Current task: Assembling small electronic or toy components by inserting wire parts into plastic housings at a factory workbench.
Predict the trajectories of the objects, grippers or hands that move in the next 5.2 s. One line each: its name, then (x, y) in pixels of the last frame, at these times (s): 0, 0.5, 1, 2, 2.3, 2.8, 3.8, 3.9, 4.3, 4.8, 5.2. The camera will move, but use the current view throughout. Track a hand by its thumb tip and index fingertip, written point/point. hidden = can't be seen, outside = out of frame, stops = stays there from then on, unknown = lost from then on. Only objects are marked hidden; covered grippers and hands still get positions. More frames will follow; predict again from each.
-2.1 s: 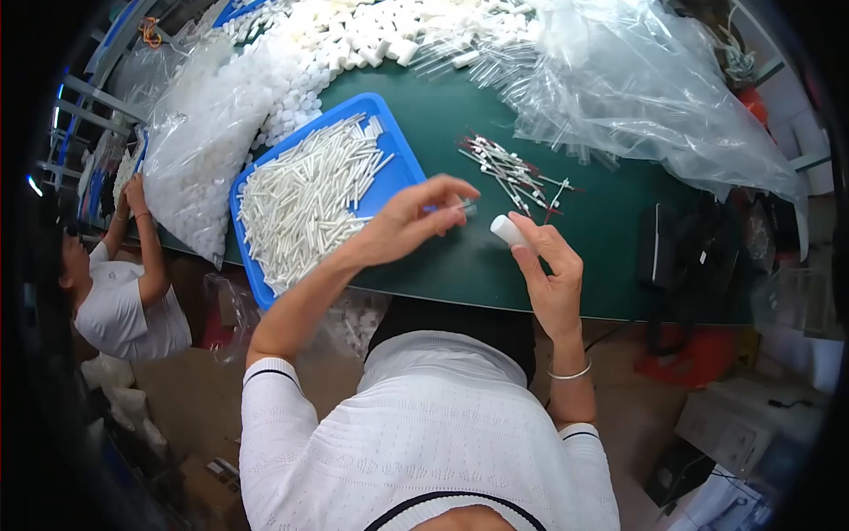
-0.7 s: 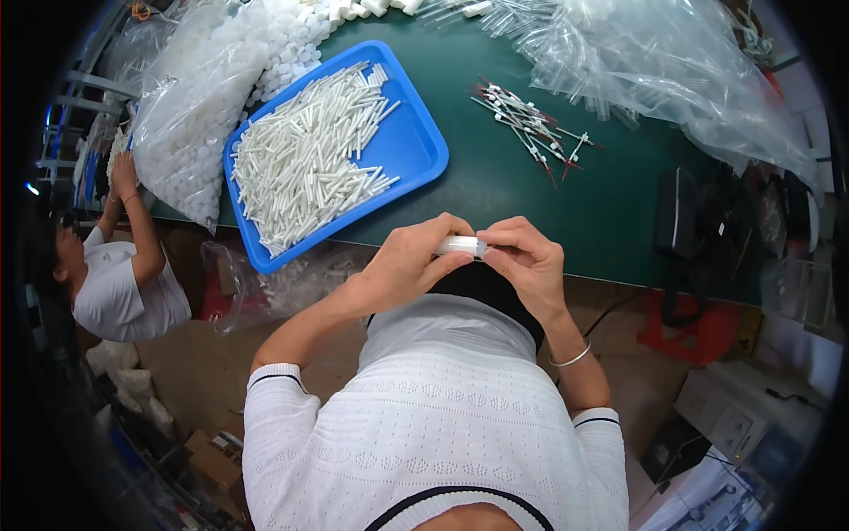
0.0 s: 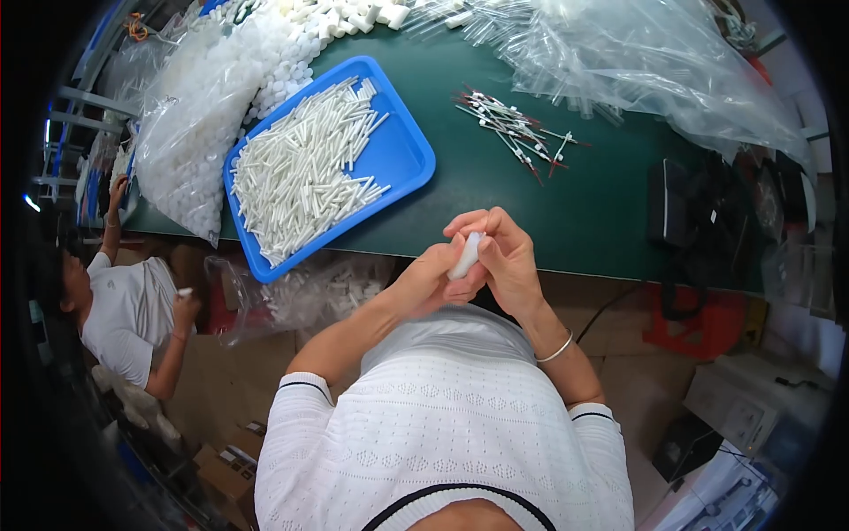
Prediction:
thin rod with red wires and white plug: (564, 137) (564, 137) (562, 140) (468, 229) (457, 218) (510, 215) (463, 222) (462, 223) (460, 225) (456, 220) (449, 231)
round translucent cap: hidden hidden hidden hidden hidden hidden (425, 200) (425, 203) (420, 205) (444, 218) (444, 231)
left hand: (456, 232)/(465, 282) (437, 240)/(461, 273) (364, 302)/(359, 283) (466, 233)/(457, 223) (443, 217)/(434, 222) (315, 73)/(313, 66) (408, 192)/(431, 185) (408, 194)/(429, 188) (403, 201)/(421, 190) (435, 223)/(444, 206) (436, 237)/(445, 217)
right hand: (490, 247)/(468, 233) (453, 286)/(463, 237) (566, 152)/(570, 153) (480, 235)/(471, 222) (467, 231)/(460, 208) (503, 218)/(487, 217) (466, 228)/(465, 234) (467, 231)/(465, 235) (464, 234)/(464, 237) (453, 227)/(452, 226) (443, 239)/(438, 234)

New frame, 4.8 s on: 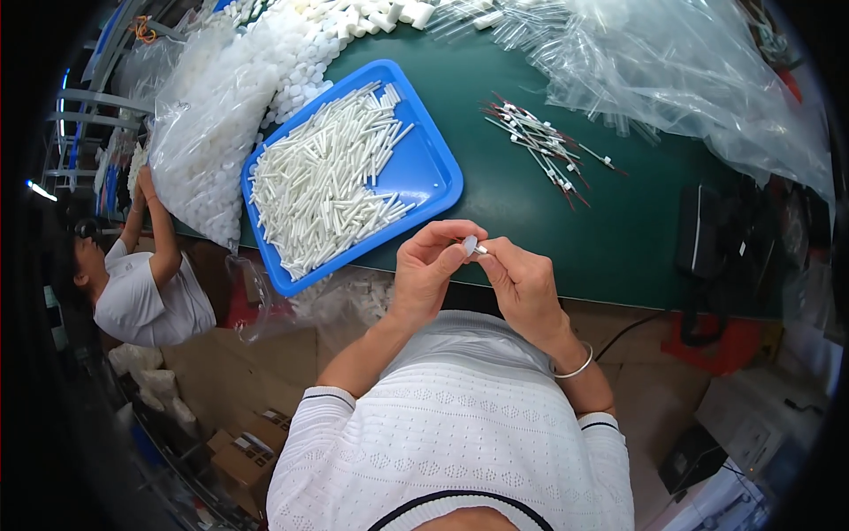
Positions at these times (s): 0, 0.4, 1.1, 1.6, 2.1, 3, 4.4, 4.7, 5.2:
thin rod with red wires and white plug: (483, 250) (476, 260) (524, 235) (505, 201) (505, 217) (536, 194) (495, 250) (487, 239) hidden
round translucent cap: (470, 244) (469, 258) (527, 230) (527, 193) (526, 210) (543, 193) (507, 245) (500, 231) (515, 210)
thin white sleeve: hidden hidden hidden (462, 217) (468, 225) (517, 187) (478, 254) (471, 242) hidden
white foam cylinder: hidden hidden hidden hidden hidden hidden (472, 240) (470, 233) (483, 199)
left hand: (460, 250)/(470, 230) (461, 266)/(471, 245) (404, 135)/(399, 129) (456, 220)/(464, 202) (461, 229)/(467, 220) (508, 145)/(510, 121) (461, 254)/(461, 225) (446, 238)/(453, 224) (463, 160)/(467, 167)
right hand: (479, 255)/(478, 253) (468, 265)/(463, 259) (522, 239)/(517, 219) (537, 201)/(518, 170) (534, 219)/(518, 191) (537, 201)/(540, 184) (517, 241)/(498, 225) (503, 231)/(490, 215) (495, 210)/(495, 190)

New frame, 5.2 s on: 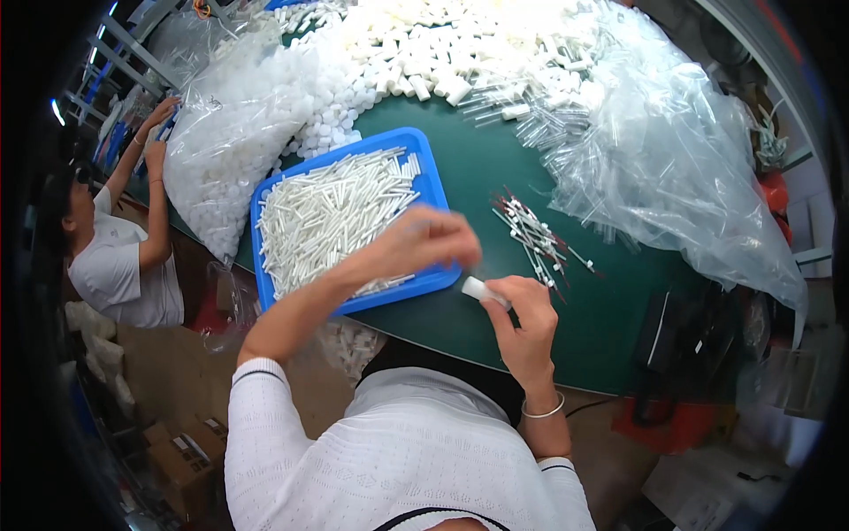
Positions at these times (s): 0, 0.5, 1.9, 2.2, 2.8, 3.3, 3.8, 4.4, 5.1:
round translucent cap: (505, 304) hidden (472, 353) (463, 356) (466, 366) (467, 336) (448, 338) hidden hidden
white foam cylinder: (480, 289) (512, 298) (461, 351) (451, 355) (451, 366) (454, 356) (442, 359) hidden hidden
clear plastic tube: hidden hidden (454, 349) (448, 355) (447, 366) (454, 357) (441, 361) hidden hidden
thin rod with red wires and white plug: (586, 262) (586, 262) (586, 262) (586, 262) (586, 262) (586, 262) (586, 262) (595, 269) (489, 303)
left hand: (470, 251)/(471, 257) (506, 127)/(505, 124) (457, 345)/(458, 349) (453, 358)/(452, 350) (458, 375)/(455, 365) (446, 324)/(459, 371) (430, 328)/(452, 362) (367, 337)/(372, 340) (467, 297)/(463, 303)
right hand: (488, 300)/(493, 285) (519, 304)/(516, 290) (477, 356)/(478, 349) (462, 368)/(462, 359) (463, 373)/(462, 356) (448, 383)/(472, 333) (435, 374)/(453, 337) (602, 279)/(603, 276) (492, 305)/(493, 297)

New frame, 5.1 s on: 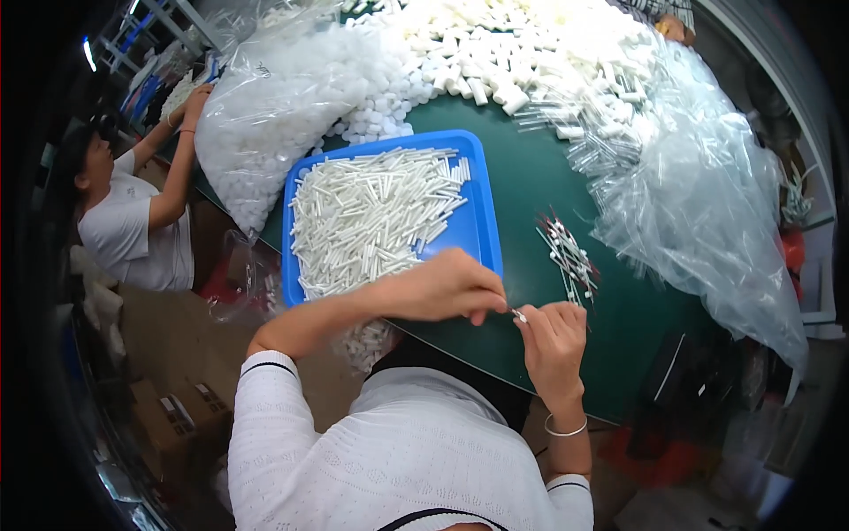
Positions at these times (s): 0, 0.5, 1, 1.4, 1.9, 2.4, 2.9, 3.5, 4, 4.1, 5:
thin rod with red wires and white plug: (520, 316) (533, 326) (513, 342) (507, 350) (504, 346) (493, 344) (494, 344) (499, 342) (538, 314) (537, 312) (536, 295)
round translucent cap: hidden hidden (483, 296) (474, 314) (477, 315) (482, 330) (484, 338) (511, 333) (555, 311) (554, 310) (543, 295)
thin white sleeve: hidden hidden hidden hidden hidden hidden hidden hidden (487, 284) (490, 294) (521, 287)
left hand: (499, 308)/(493, 312) (425, 97)/(422, 86) (473, 302)/(488, 279) (465, 312)/(480, 294) (465, 309)/(484, 298) (473, 335)/(485, 312) (480, 347)/(488, 327) (453, 216)/(454, 207) (477, 285)/(483, 278) (481, 299)/(492, 287) (501, 177)/(513, 169)
right hand: (521, 318)/(523, 311) (532, 329)/(525, 320) (516, 341)/(507, 342) (505, 351)/(503, 353) (504, 348)/(502, 351) (491, 347)/(489, 348) (481, 342)/(480, 338) (507, 346)/(496, 319) (559, 320)/(554, 291) (560, 318)/(554, 290) (534, 304)/(543, 282)

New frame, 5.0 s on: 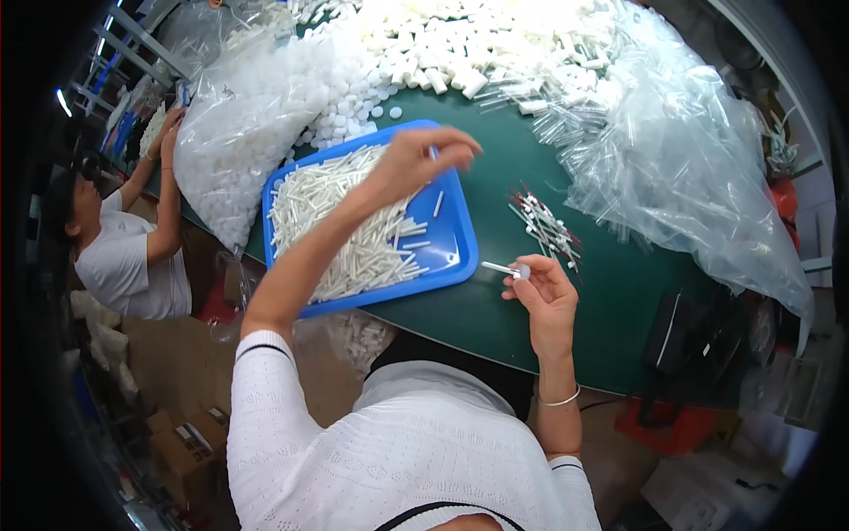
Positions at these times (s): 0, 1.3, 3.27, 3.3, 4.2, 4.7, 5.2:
round translucent cap: (521, 272) (489, 306) (479, 334) (479, 335) (478, 348) (483, 312) (441, 317)
thin white sleeve: (497, 267) (460, 310) hidden hidden hidden hidden hidden
white foam cylinder: hidden (462, 303) (467, 332) (467, 333) (464, 346) (471, 333) (435, 337)
clear plastic tube: hidden hidden (461, 331) (461, 332) (462, 345) (471, 334) (435, 338)
left hand: (463, 161)/(474, 151) (449, 313)/(458, 297) (464, 327)/(465, 332) (465, 328)/(464, 332) (469, 357)/(464, 348) (464, 301)/(480, 344) (428, 318)/(451, 339)
right hand: (513, 282)/(519, 259) (479, 315)/(481, 289) (483, 339)/(485, 328) (483, 339)/(485, 329) (479, 354)/(479, 337) (462, 365)/(488, 315) (454, 363)/(466, 315)

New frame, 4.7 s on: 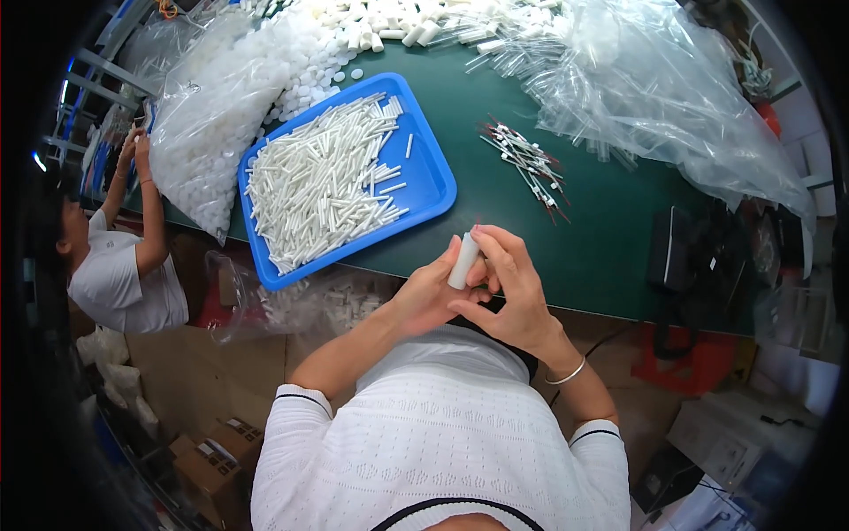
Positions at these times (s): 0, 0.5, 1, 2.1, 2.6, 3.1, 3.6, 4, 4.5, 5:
round translucent cap: (472, 239) (430, 253) hidden hidden hidden hidden hidden hidden hidden hidden
white foam cylinder: (463, 263) (427, 275) hidden hidden hidden hidden hidden hidden hidden hidden
clear plastic tube: (463, 264) (427, 277) hidden hidden hidden hidden hidden hidden hidden hidden
thin rod with red wires and white plug: hidden hidden (520, 220) (514, 240) (476, 252) (481, 260) (481, 265) (472, 255) (474, 257) (512, 213)
round translucent cap: hidden hidden hidden (364, 69) (454, 236) (451, 232) (451, 244) (461, 250) (463, 256) (525, 208)
thin white sleeve: (409, 146) (409, 146) (409, 146) (409, 146) (409, 146) (409, 146) (409, 146) (409, 146) (409, 146) (440, 183)
left hand: (451, 233)/(474, 274) (416, 255)/(444, 276) (491, 244)/(497, 225) (367, 73)/(362, 66) (444, 230)/(457, 220) (432, 226)/(450, 216) (442, 242)/(454, 226) (454, 256)/(462, 237) (454, 260)/(468, 238) (434, 197)/(428, 192)
right hand: (459, 300)/(476, 237) (450, 301)/(455, 243) (533, 224)/(529, 215) (512, 243)/(502, 245) (478, 255)/(483, 258) (484, 264)/(489, 266) (486, 268)/(495, 274) (468, 259)/(471, 257) (467, 261)/(456, 251) (524, 216)/(519, 191)

